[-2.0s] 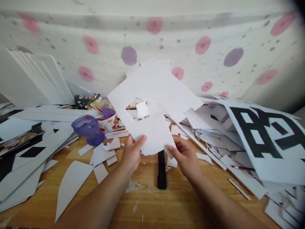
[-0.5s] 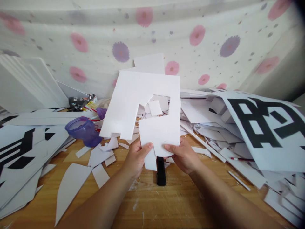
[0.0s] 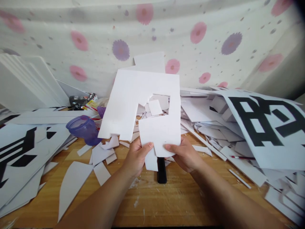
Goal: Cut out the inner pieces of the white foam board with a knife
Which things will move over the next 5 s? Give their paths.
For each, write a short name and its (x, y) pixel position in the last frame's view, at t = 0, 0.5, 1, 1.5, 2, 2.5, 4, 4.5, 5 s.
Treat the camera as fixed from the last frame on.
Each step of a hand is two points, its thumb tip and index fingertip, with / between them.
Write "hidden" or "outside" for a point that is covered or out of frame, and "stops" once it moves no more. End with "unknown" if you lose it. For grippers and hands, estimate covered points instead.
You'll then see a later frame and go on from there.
white foam board with cutouts: (144, 106) (124, 107) (125, 104) (128, 106) (142, 103) (149, 102) (144, 97) (135, 93) (136, 92)
black utility knife: (162, 169) (162, 169) (161, 168) (161, 168) (209, 138) (190, 158) (191, 153) (205, 143) (210, 139)
left hand: (155, 143)/(154, 138) (142, 131)/(142, 129) (140, 131)/(142, 128) (142, 133)/(142, 127) (154, 141)/(156, 142) (159, 147)/(162, 141) (157, 147)/(161, 142) (151, 143)/(153, 144) (152, 142)/(152, 143)
right hand: (165, 146)/(163, 140) (169, 135)/(164, 135) (168, 154)/(162, 158) (171, 155)/(169, 159) (194, 139)/(198, 130) (174, 162)/(175, 150) (178, 156)/(179, 146) (188, 143)/(190, 137) (192, 140)/(194, 134)

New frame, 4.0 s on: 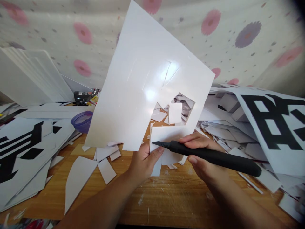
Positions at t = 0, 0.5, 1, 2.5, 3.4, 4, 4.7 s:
white foam board with cutouts: (150, 92) (141, 88) (142, 87) (129, 101) (126, 96) (128, 98) (137, 98)
black utility knife: (207, 156) (225, 146) (231, 142) (209, 172) (194, 182) (201, 186) (214, 138)
left hand: (164, 146)/(168, 141) (157, 141)/(159, 143) (158, 140)/(158, 142) (154, 138)/(151, 130) (149, 137)/(149, 132) (151, 137)/(148, 130) (158, 141)/(155, 134)
right hand: (187, 158)/(189, 146) (199, 143)/(201, 137) (203, 141)/(205, 134) (182, 149)/(189, 143) (174, 158)/(176, 151) (178, 160)/(182, 153) (188, 133)/(187, 125)

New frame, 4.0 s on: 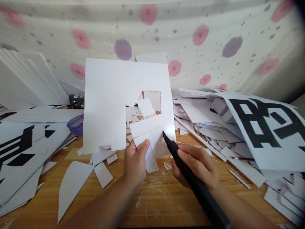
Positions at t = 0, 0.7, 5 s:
white foam board with cutouts: (127, 102) (135, 102) hidden
black utility knife: (193, 179) (200, 137) (196, 178)
left hand: (149, 139)/(146, 132) (155, 142)/(152, 136) unknown
right hand: (174, 160)/(177, 152) (183, 134)/(182, 127) (174, 159)/(177, 154)

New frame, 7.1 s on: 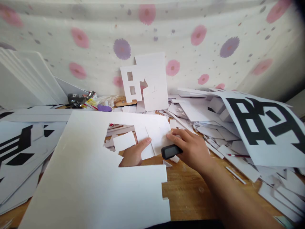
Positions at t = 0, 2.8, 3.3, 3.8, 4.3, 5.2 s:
white foam board with cutouts: (104, 159) (111, 117) (106, 93) (111, 84) (110, 82) (115, 82)
black utility knife: (173, 150) (186, 142) (190, 140) (202, 149) (199, 158) (193, 157)
left hand: (152, 136)/(152, 132) (151, 135)/(158, 132) (155, 138)/(158, 139) (155, 139)/(155, 154) (156, 139)/(155, 155) (158, 139)/(156, 155)
right hand: (177, 142)/(167, 136) (180, 129)/(180, 130) (186, 131)/(181, 134) (184, 146)/(190, 137) (178, 150)/(183, 142) (176, 150)/(180, 143)

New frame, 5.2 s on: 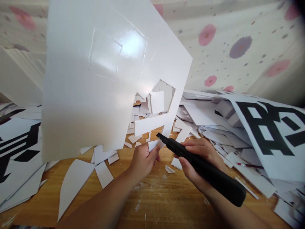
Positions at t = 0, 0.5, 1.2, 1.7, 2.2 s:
white foam board with cutouts: (119, 83) (117, 79) (110, 79) (114, 78) (122, 80)
black utility knife: (200, 167) (200, 177) (196, 177) (204, 181) (199, 180)
right hand: (180, 157)/(186, 150) (180, 166)/(181, 159) (191, 177)/(175, 165) (194, 174)/(179, 167) (193, 176)/(180, 171)

